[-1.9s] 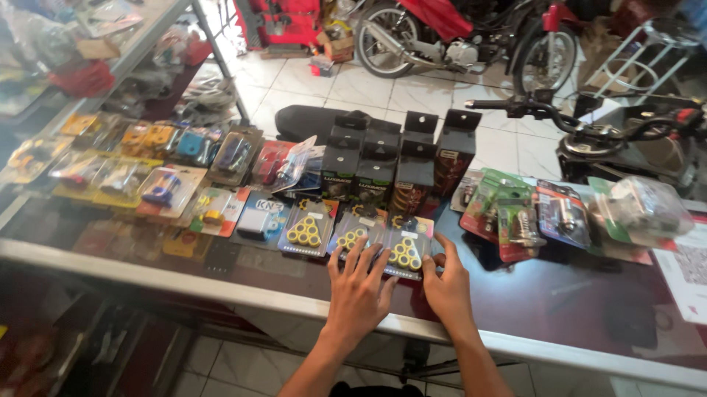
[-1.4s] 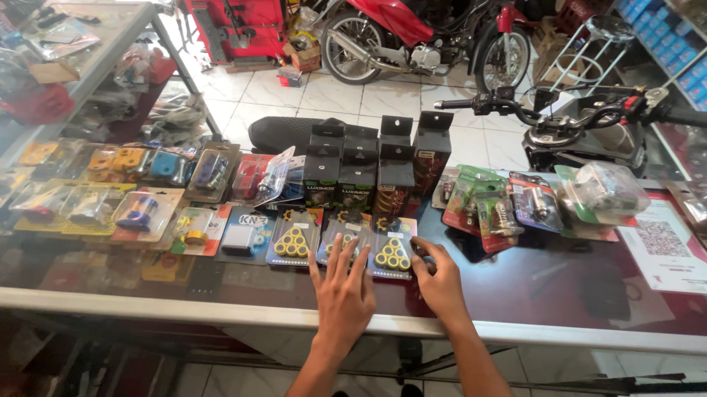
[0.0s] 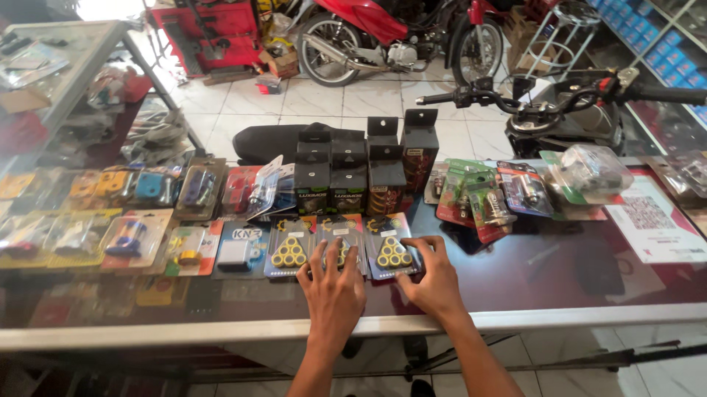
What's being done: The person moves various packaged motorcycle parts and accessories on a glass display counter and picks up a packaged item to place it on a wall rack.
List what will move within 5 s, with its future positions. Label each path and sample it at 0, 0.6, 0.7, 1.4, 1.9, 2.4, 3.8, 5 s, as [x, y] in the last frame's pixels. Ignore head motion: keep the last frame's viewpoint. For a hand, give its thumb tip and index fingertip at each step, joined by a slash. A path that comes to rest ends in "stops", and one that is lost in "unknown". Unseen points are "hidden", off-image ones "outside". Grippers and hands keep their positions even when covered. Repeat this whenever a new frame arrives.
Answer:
blister pack of yellow roller weights: [390, 247] [395, 246] [396, 246] [407, 258] hidden hidden hidden hidden
left hand: [356, 271]/[353, 247] [361, 270]/[361, 248] [363, 269]/[362, 248] [375, 269]/[368, 257] outside outside outside outside
right hand: [399, 274]/[405, 240] [386, 275]/[404, 236] [387, 275]/[406, 236] [557, 367]/[556, 357] outside outside outside outside

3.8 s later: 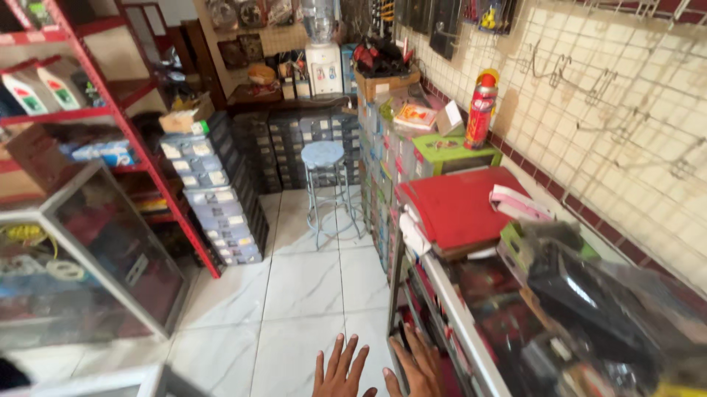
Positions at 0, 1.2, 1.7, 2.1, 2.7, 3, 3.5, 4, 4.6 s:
blister pack of yellow roller weights: [492, 13] [492, 13] [492, 13] [492, 13] [492, 13] [492, 13] [504, 18] [509, 19] [471, 14]
left hand: [375, 388]/[363, 348] [354, 190]/[353, 167] [355, 183]/[354, 163] [371, 159]/[373, 138] [408, 113]/[414, 95] [416, 92]/[421, 77] [477, 41]/[478, 12] [480, 32]/[480, 11] [438, 21]/[447, 9]
right hand: [388, 371]/[393, 341] [358, 192]/[366, 175] [363, 183]/[369, 166] [377, 160]/[384, 142] [406, 123]/[418, 108] [418, 108]/[429, 96] [479, 47]/[500, 29] [487, 40]/[496, 35] [452, 34]/[459, 29]

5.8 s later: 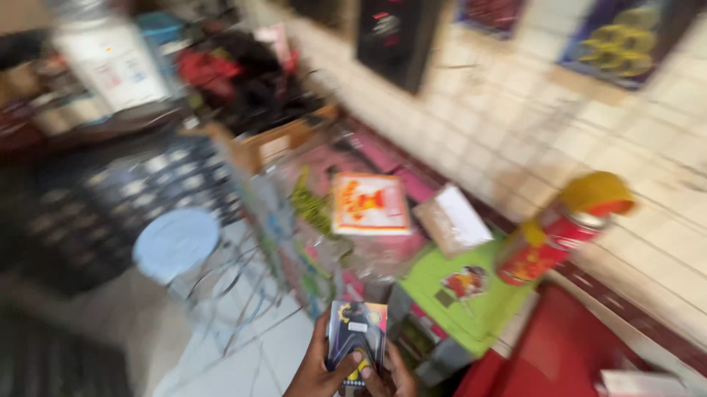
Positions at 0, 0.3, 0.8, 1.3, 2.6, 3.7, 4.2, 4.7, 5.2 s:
blister pack of yellow roller weights: [357, 342] outside outside outside hidden hidden hidden hidden hidden
left hand: [359, 352]/[342, 306] outside/[296, 384] outside unknown
right hand: [368, 366]/[380, 334] outside/[369, 369] outside outside unknown

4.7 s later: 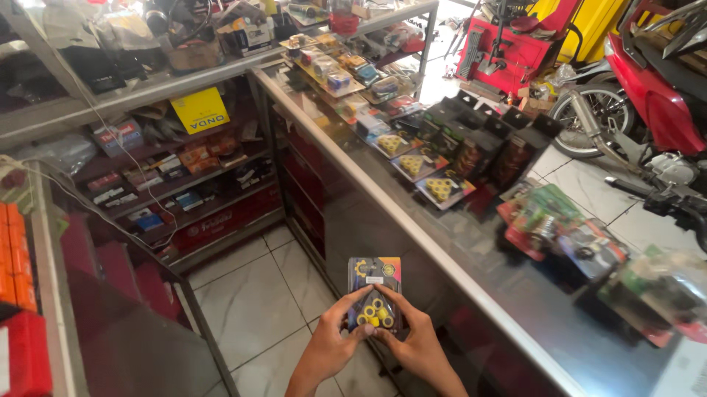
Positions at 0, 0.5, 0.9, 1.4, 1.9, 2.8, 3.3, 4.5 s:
blister pack of yellow roller weights: [374, 294] [363, 236] [414, 199] [452, 187] [455, 192] [466, 183] [468, 180] [474, 175]
left hand: [376, 326]/[371, 290] [355, 270]/[365, 237] [401, 228]/[417, 203] [432, 209]/[448, 188] [429, 190]/[442, 173] stops
right hand: [372, 334]/[378, 287] [356, 275]/[374, 243] [402, 236]/[426, 213] [433, 225]/[465, 206] [436, 223]/[467, 205] [450, 211]/[476, 196] [454, 209]/[477, 196] [456, 206]/[478, 193]

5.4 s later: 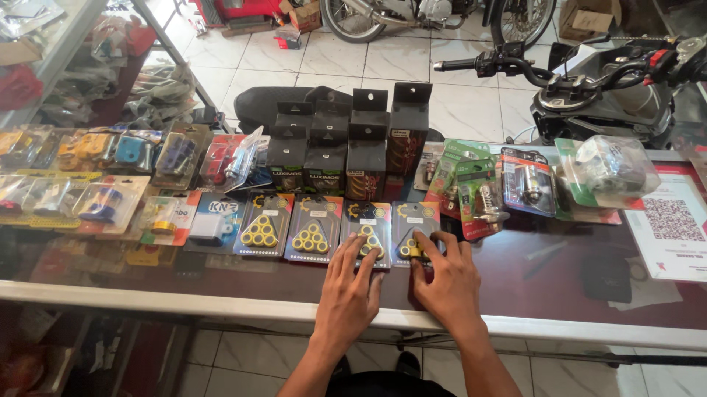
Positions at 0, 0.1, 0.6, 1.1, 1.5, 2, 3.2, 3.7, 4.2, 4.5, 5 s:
blister pack of yellow roller weights: [415, 233] [415, 234] [417, 233] [431, 247] [431, 247] [431, 247] hidden [405, 231] stops
left hand: [379, 278]/[376, 249] [379, 278]/[376, 249] [378, 277]/[375, 248] [412, 263]/[408, 236] [430, 207]/[427, 182] [435, 208]/[437, 179] [433, 231]/[430, 189] [374, 267]/[381, 236] stops
right hand: [415, 264]/[416, 232] [415, 264]/[416, 233] [413, 265]/[416, 233] [467, 249]/[486, 217] [468, 243]/[487, 197] [470, 237]/[485, 201] [471, 237]/[495, 203] [411, 269]/[408, 236] stops

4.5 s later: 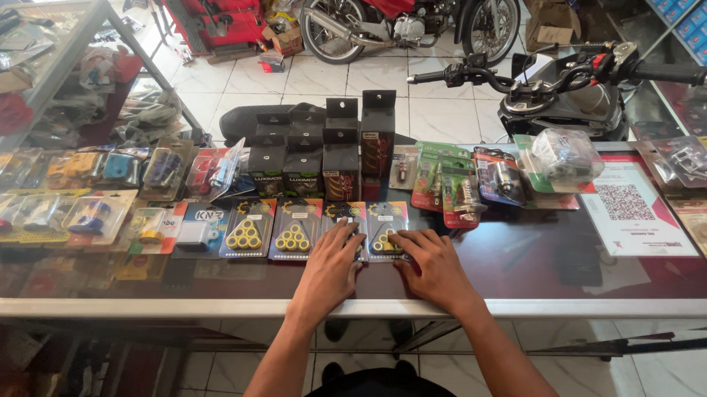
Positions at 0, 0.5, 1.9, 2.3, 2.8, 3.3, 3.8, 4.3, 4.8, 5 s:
left hand: [356, 265]/[362, 235] [357, 266]/[360, 234] [339, 271]/[353, 244] [336, 265]/[352, 237] [446, 307]/[454, 274] outside outside outside outside outside
right hand: [398, 265]/[392, 236] [395, 267]/[392, 231] [387, 280]/[387, 251] [389, 281]/[390, 254] [484, 328]/[489, 296] outside outside outside outside outside

